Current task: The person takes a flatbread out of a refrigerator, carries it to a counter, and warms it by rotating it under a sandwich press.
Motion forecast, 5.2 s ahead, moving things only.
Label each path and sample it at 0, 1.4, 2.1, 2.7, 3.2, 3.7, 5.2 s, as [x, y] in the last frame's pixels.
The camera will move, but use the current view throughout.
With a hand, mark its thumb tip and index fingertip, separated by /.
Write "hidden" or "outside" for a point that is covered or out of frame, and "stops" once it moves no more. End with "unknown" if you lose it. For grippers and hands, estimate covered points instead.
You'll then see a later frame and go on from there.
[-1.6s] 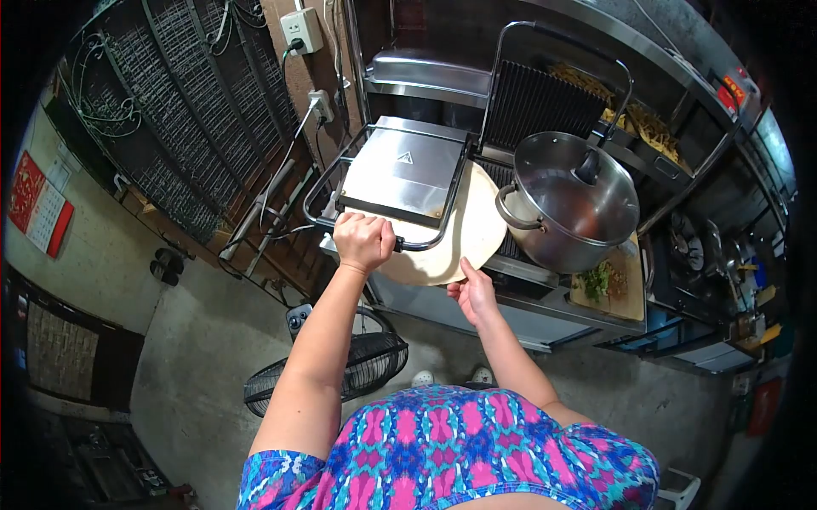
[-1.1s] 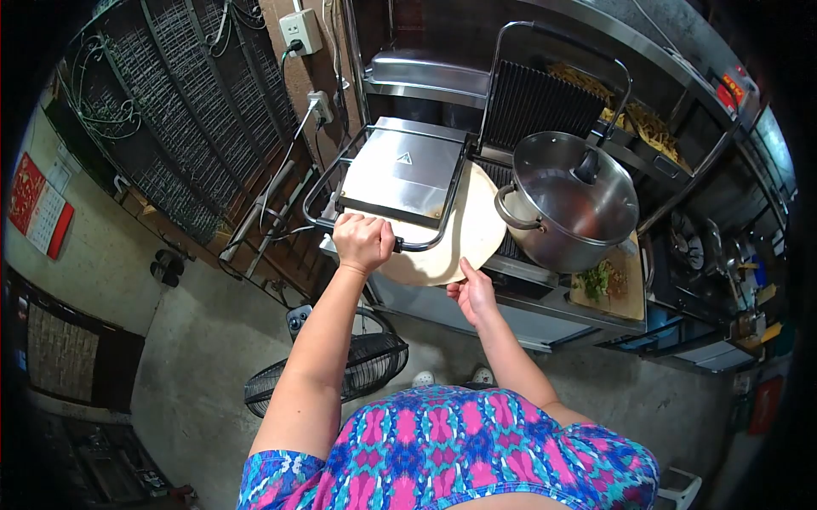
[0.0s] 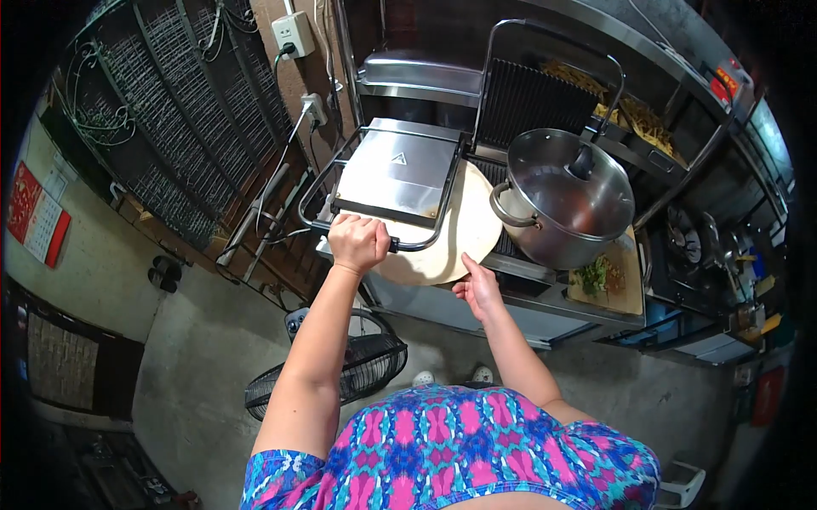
large round flatbread: [428, 232] [413, 228] [423, 249] [424, 223] [430, 232] stops
steel sandwich press lid with black handle: [398, 172] [399, 140] [400, 144] [398, 158] [397, 169] stops
left hand: [380, 223]/[378, 232] [387, 107]/[371, 134] [387, 122]/[372, 146] [381, 161]/[368, 178] [377, 219]/[375, 230] [378, 225]/[377, 232] [379, 227]/[378, 233]
right hand: [466, 258]/[458, 267] [444, 273]/[441, 266] [443, 306]/[427, 301] [415, 269]/[406, 268] [414, 283]/[406, 285] [416, 282]/[409, 287] [436, 276]/[427, 278]

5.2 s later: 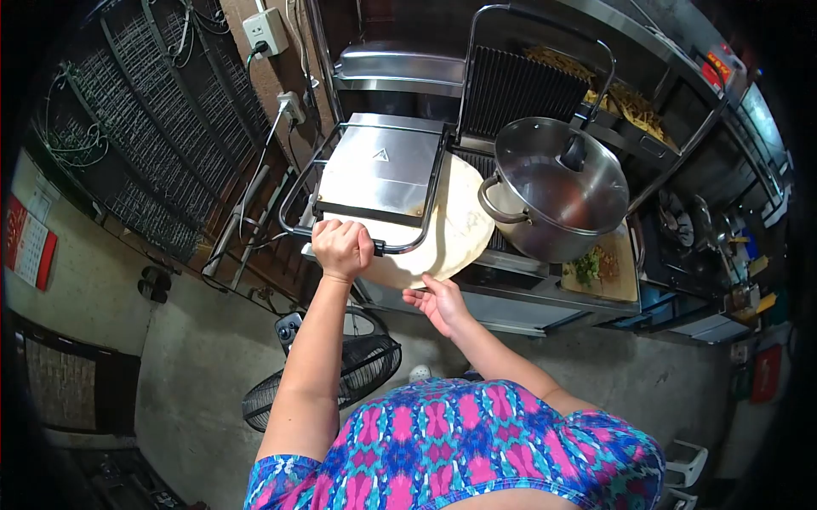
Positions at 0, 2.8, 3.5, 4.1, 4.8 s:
large round flatbread: [419, 232] [417, 230] [416, 229] [414, 229] [401, 233]
steel sandwich press lid with black handle: [379, 168] [378, 168] [379, 169] [381, 167] [376, 124]
left hand: [363, 230]/[363, 236] [362, 230]/[361, 236] [362, 230]/[361, 236] [361, 222]/[360, 231] [367, 84]/[349, 111]
right hand: [426, 276]/[417, 278] [430, 277]/[423, 276] [455, 260]/[447, 266] [461, 248]/[449, 257] [456, 265]/[443, 264]

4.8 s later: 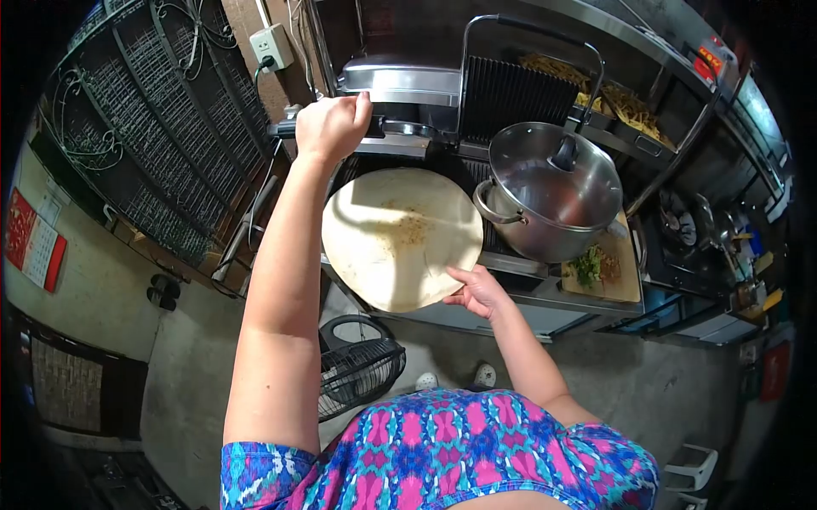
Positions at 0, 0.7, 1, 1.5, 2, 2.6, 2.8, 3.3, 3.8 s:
large round flatbread: [402, 237] [405, 238] [406, 236] [408, 238] [407, 235] [403, 255] [408, 235] [408, 220] [401, 217]
steel sandwich press lid with black handle: [377, 134] [381, 151] [380, 144] [390, 110] [377, 118] [377, 118] [377, 118] [377, 118] [368, 117]
left hand: [364, 96]/[349, 121] [387, 144]/[351, 155] [395, 149]/[349, 137] [389, 50]/[349, 55] [366, 289]/[379, 290] [327, 247]/[307, 213] [328, 231]/[323, 228] [355, 269]/[358, 270] [372, 262]/[370, 259]
right hand: [455, 266]/[443, 267] [454, 261]/[443, 253] [456, 268]/[446, 262] [453, 268]/[442, 262] [456, 261]/[444, 257] [452, 298]/[446, 288] [433, 292]/[429, 282] [426, 273]/[418, 274] [339, 41]/[353, 32]

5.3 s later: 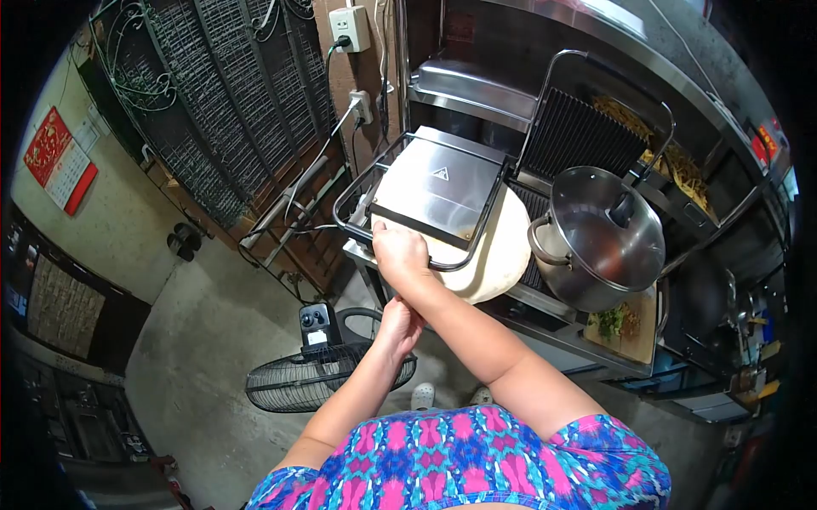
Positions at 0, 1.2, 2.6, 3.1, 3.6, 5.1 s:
steel sandwich press lid with black handle: [439, 185] hidden [438, 185] [440, 185] [438, 186] [447, 101]
left hand: [416, 288]/[423, 287] [417, 289]/[425, 287] [426, 297]/[435, 296] [428, 298]/[437, 296] [429, 296]/[438, 295] [419, 298]/[412, 280]

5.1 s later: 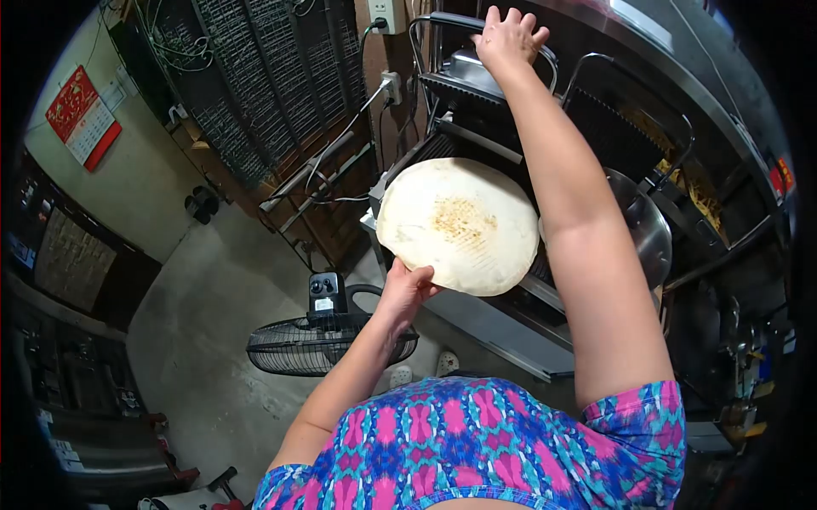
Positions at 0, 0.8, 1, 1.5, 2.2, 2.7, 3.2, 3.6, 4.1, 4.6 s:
large round flatbread: [458, 226] [446, 239] [467, 247] [465, 216] [469, 213] [459, 214] [457, 213] [472, 227] [473, 236] [473, 238]
steel sandwich press lid with black handle: [475, 89] [483, 96] [483, 96] [483, 96] [483, 96] [483, 96] [466, 111] [457, 162] [456, 167] [454, 168]
left hand: [429, 271]/[424, 255] [384, 248]/[393, 215] [401, 219]/[417, 192] [416, 241]/[407, 224] [411, 240]/[409, 232] [427, 252]/[427, 248] [432, 256]/[434, 250] [436, 265]/[440, 260] [435, 265]/[441, 266] [434, 269]/[440, 270]
right hand: [467, 34]/[489, 18] [507, 284]/[496, 283] [500, 299]/[493, 294] [472, 268]/[473, 264] [479, 273]/[478, 268] [457, 201]/[454, 198] [468, 69]/[480, 66] [403, 197]/[405, 194] [398, 210]/[401, 209] [399, 205]/[400, 204]

